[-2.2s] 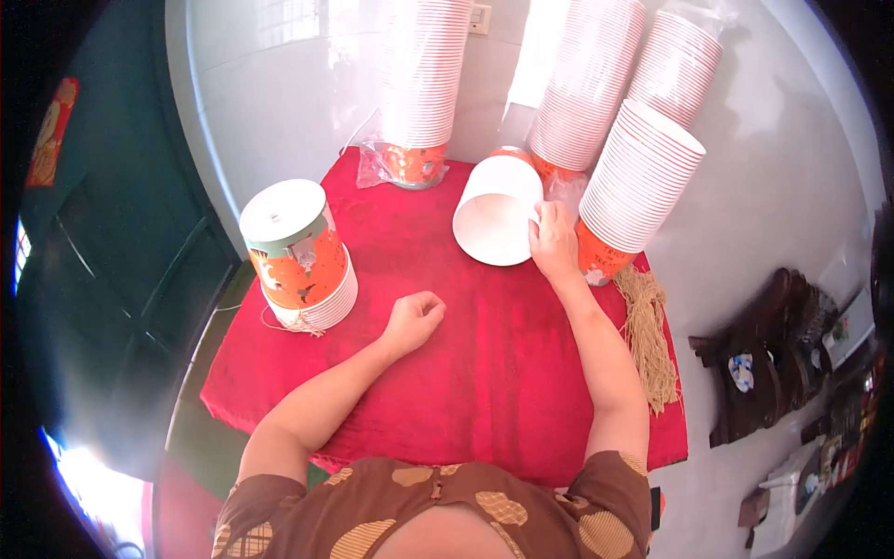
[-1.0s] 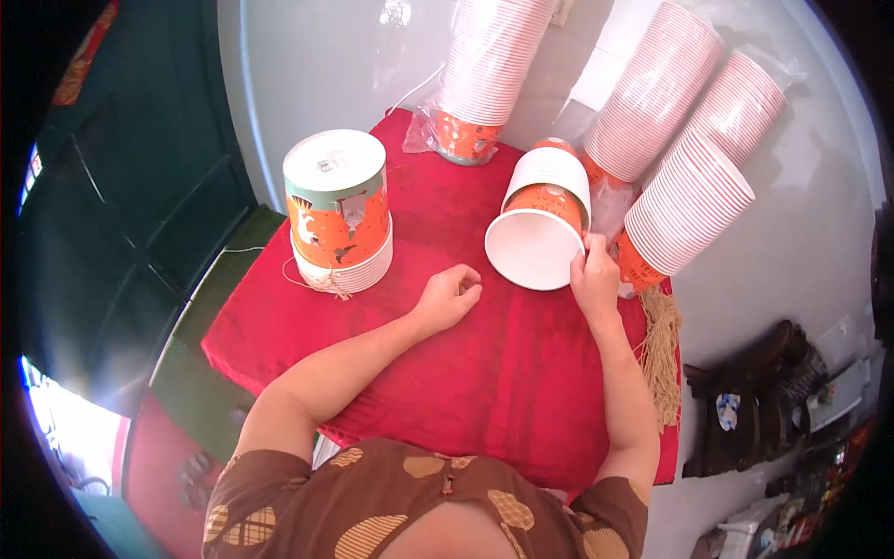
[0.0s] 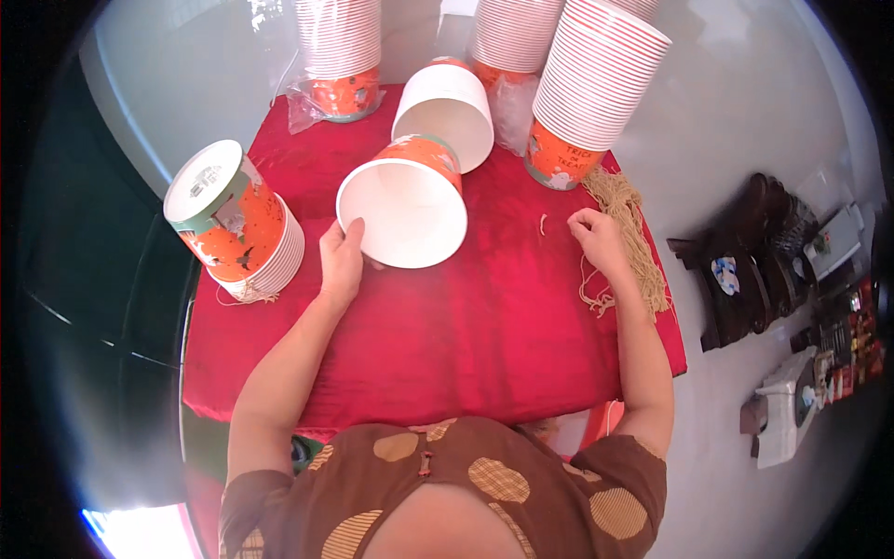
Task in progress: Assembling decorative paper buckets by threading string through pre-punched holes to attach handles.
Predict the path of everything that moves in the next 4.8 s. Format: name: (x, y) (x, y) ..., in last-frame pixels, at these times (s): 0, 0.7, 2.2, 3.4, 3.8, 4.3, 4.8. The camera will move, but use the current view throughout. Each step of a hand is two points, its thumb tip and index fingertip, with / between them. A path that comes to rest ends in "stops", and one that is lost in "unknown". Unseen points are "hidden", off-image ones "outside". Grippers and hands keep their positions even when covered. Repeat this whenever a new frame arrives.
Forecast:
orange printed paper bucket: (407, 200) (404, 215) (404, 215) (403, 201) (377, 211) stops
piece of tan twine: hidden (582, 268) (511, 286) (488, 287) (480, 283) (519, 279) (516, 281)
left hand: (357, 219)/(369, 219) (321, 202)/(330, 220) (470, 311)/(470, 319) (433, 249)/(424, 238) (346, 248)/(355, 240) (325, 258)/(328, 237) (329, 254)/(336, 244)
right hand: (576, 224)/(573, 223) (591, 245)/(591, 247) (529, 260)/(523, 269) (491, 261)/(490, 269) (480, 249)/(487, 261) (442, 243)/(447, 256) (441, 244)/(446, 256)

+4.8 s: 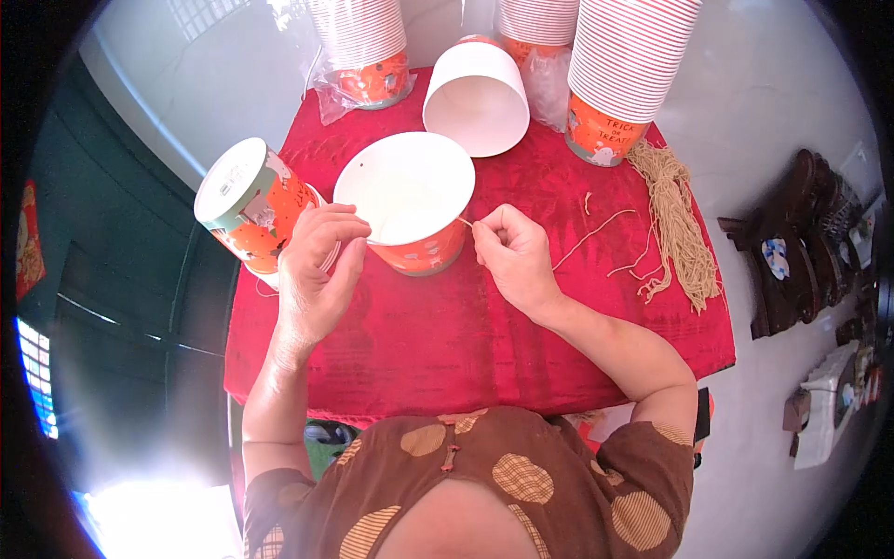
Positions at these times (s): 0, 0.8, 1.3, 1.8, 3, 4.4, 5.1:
orange printed paper bucket: (409, 203) (409, 201) (410, 200) (411, 175) (411, 184) (407, 195) (413, 196)
piece of tan twine: (557, 264) (552, 266) (559, 264) (567, 254) (459, 245) (457, 262) (450, 268)
left hand: (358, 243)/(364, 232) (392, 220)/(403, 206) (446, 225)/(452, 228) (437, 225)/(432, 230) (441, 255)/(440, 257) (433, 252)/(433, 260) (445, 259)/(445, 271)
right hand: (477, 228)/(482, 240) (463, 220)/(470, 231) (471, 222)/(473, 239) (465, 230)/(465, 244) (455, 262)/(471, 265) (461, 267)/(464, 278) (449, 277)/(453, 284)

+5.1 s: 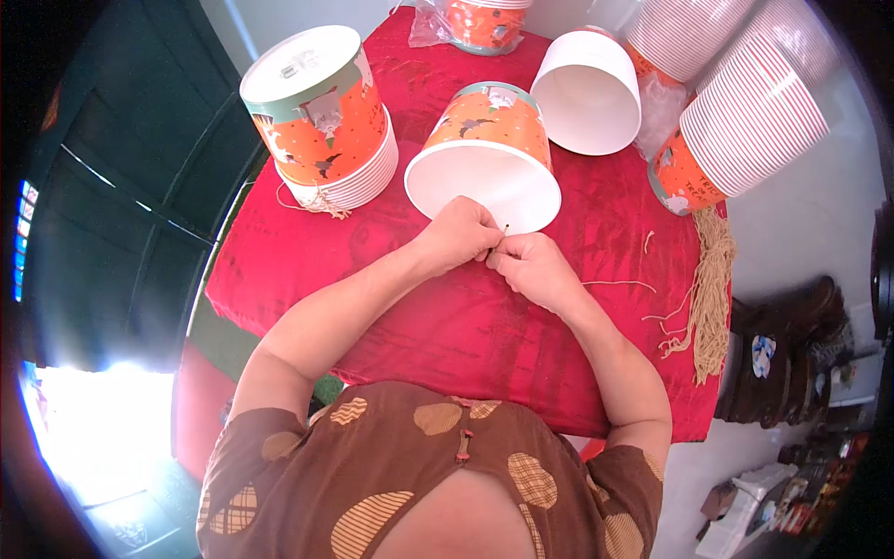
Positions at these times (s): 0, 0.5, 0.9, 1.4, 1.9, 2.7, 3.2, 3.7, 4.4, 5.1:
orange printed paper bucket: (485, 158) (496, 169) (502, 164) (495, 150) (478, 147) (482, 148) (477, 148) stops
piece of tan twine: (499, 249) (497, 264) (513, 254) (517, 239) (502, 245) (503, 267) (493, 245) (492, 253) stops
left hand: (497, 237)/(492, 249) (498, 241)/(493, 249) (499, 242)/(495, 250) (502, 230)/(501, 235) (505, 226)/(502, 233) (506, 223)/(504, 230) (486, 231)/(490, 230) stops
right hand: (496, 258)/(495, 265) (505, 288)/(513, 295) (522, 266)/(519, 255) (530, 247)/(527, 242) (507, 270)/(512, 266) (500, 241)/(504, 247) (501, 249)/(506, 248) (502, 252)/(502, 246) (498, 251)/(502, 251) (505, 239)/(516, 245)

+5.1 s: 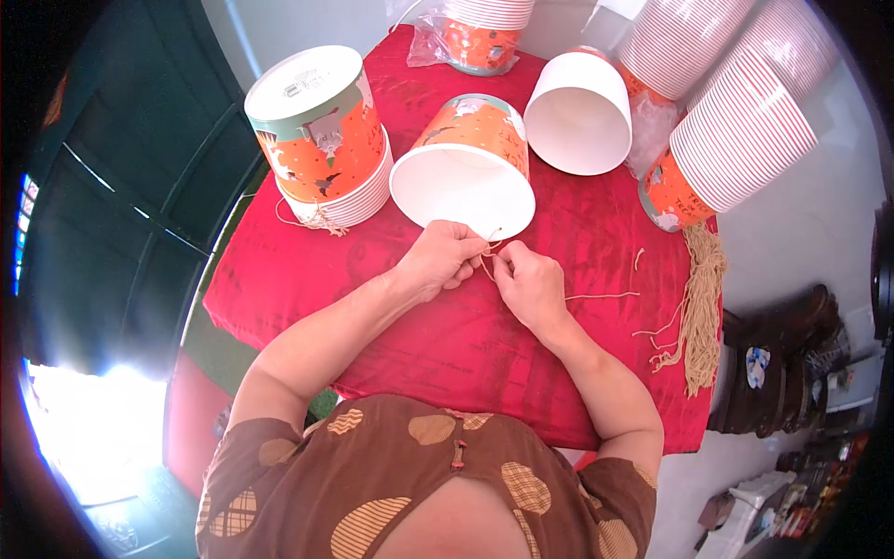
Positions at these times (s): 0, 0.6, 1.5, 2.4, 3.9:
left hand: (482, 242)/(482, 252) (485, 242)/(483, 243) (493, 246)/(491, 249) (495, 253)/(492, 250) (487, 261)/(494, 251)
right hand: (498, 257)/(509, 263) (503, 259)/(501, 265) (501, 250)/(496, 265) (498, 251)/(487, 265) (499, 254)/(497, 268)

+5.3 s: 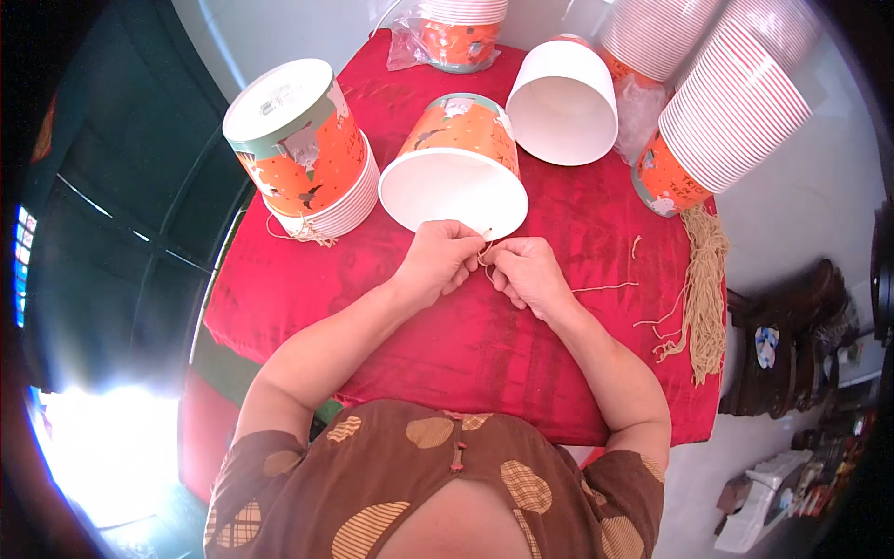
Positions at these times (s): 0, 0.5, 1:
right hand: (490, 254)/(486, 266) (480, 284)/(487, 297) (482, 287)/(490, 286)

